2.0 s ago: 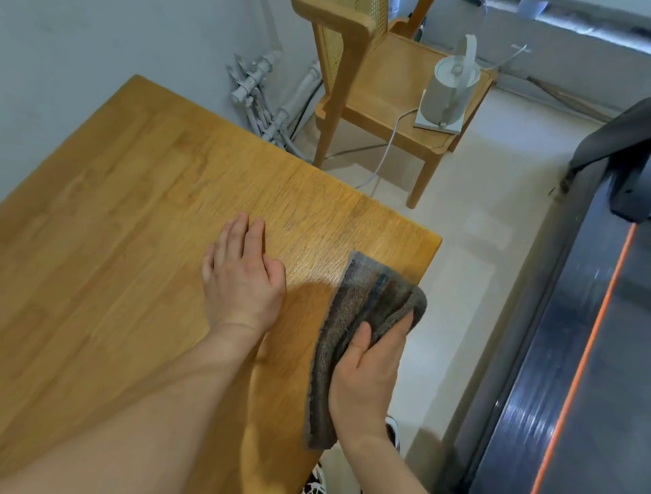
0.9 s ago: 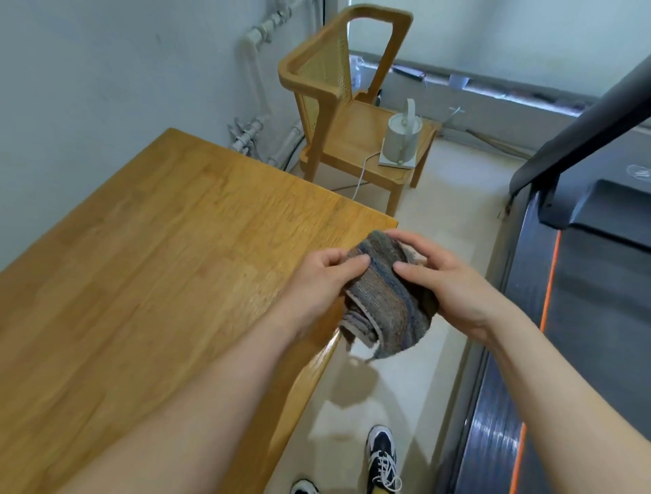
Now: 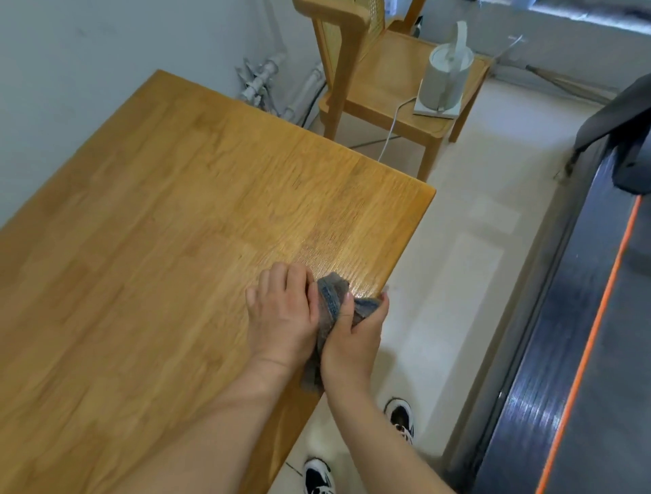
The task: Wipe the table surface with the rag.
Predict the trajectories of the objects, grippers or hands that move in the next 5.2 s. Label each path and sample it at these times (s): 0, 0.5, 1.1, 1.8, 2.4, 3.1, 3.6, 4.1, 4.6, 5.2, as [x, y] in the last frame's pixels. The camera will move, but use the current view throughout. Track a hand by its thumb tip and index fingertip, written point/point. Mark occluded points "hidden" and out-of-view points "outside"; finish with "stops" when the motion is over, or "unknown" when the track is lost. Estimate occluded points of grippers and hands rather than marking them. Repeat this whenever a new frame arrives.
gray striped rag: [332, 311] [348, 278] [289, 362] [228, 476] outside outside outside outside outside outside
left hand: [309, 285]/[306, 285] [293, 325]/[302, 296] [215, 404]/[225, 355] [213, 405]/[225, 356] outside/[117, 470] outside outside outside outside outside
right hand: [348, 291]/[382, 286] [379, 250]/[398, 260] [324, 340]/[353, 340] [255, 452]/[306, 425] outside/[275, 485] outside outside outside outside outside

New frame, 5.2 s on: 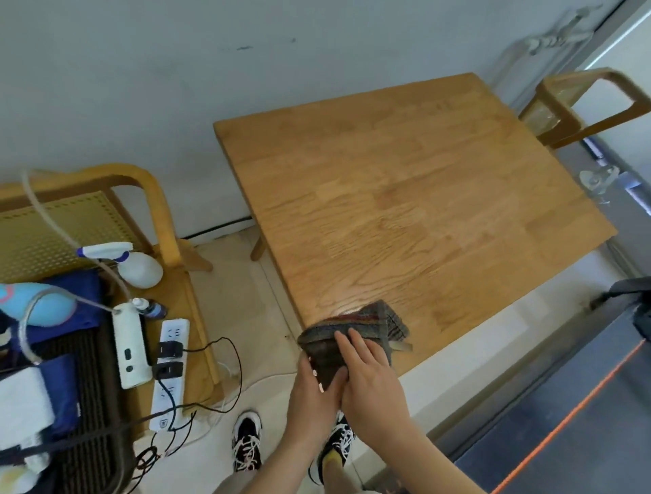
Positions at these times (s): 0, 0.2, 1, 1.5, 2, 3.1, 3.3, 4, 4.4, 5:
gray striped rag: [344, 334] [337, 337] [300, 237] [297, 235] [247, 133] [313, 126] [310, 128] [276, 113] [283, 134] [311, 127]
left hand: [345, 368]/[324, 349] [347, 344]/[318, 337] [289, 239]/[274, 246] [290, 236]/[264, 243] [228, 131]/[219, 144] [292, 141]/[290, 116] [289, 148]/[283, 137] [279, 147]/[257, 135] stops
right hand: [344, 368]/[336, 331] [370, 319]/[357, 296] [378, 290]/[372, 267] [328, 201]/[325, 186] [328, 206]/[326, 189] [328, 207]/[324, 190] [326, 213]/[321, 201] [258, 119]/[243, 113] [250, 115]/[265, 116] [294, 96]/[306, 113]

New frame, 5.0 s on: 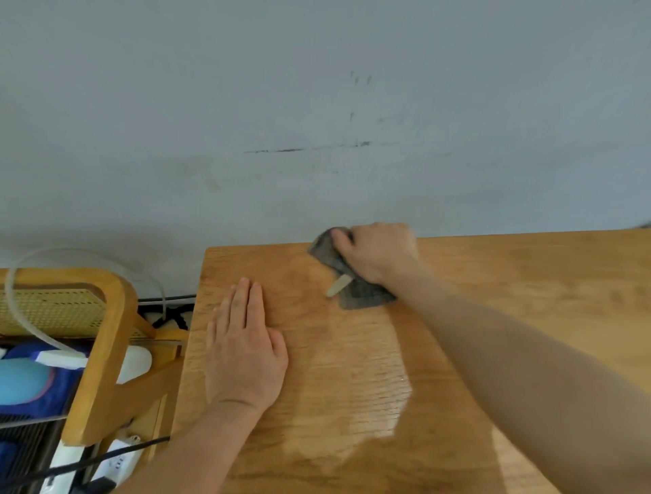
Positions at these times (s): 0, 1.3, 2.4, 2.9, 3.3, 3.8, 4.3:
gray striped rag: [351, 273] [474, 268] [574, 259] outside outside outside outside
left hand: [267, 323]/[252, 287] [480, 330]/[451, 284] [627, 329]/[589, 288] [635, 326]/[590, 281] [624, 326]/[594, 282] outside outside
right hand: [333, 228]/[356, 243] [480, 223]/[487, 252] [584, 220]/[591, 251] outside outside outside outside

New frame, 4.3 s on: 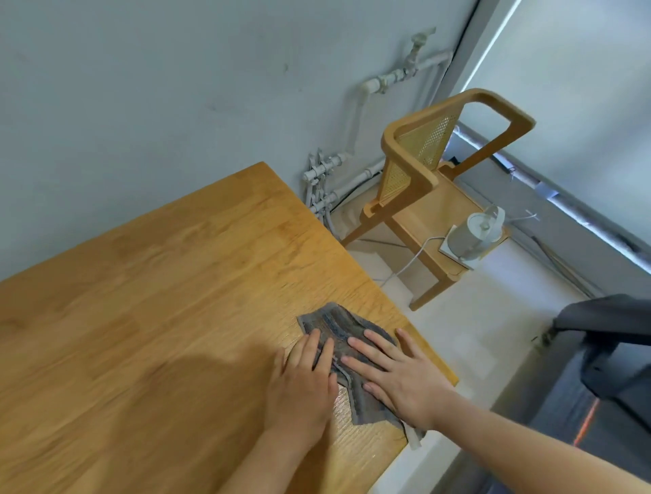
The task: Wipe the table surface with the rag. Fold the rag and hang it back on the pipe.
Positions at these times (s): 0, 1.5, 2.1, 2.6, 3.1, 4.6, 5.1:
gray striped rag: [354, 362] [457, 203] [481, 117] [457, 80] [441, 32] [378, 82] [378, 81]
left hand: [335, 365]/[329, 329] [481, 222]/[454, 200] [451, 133]/[462, 119] [454, 55]/[455, 48] [436, 35]/outside [355, 89]/[354, 83] [355, 92]/[351, 91]
right hand: [367, 378]/[350, 353] [470, 157]/[468, 156] [486, 85]/[481, 82] [453, 65]/[444, 57] [435, 17]/[438, 12] [399, 63]/[397, 64] [403, 67]/[398, 63]

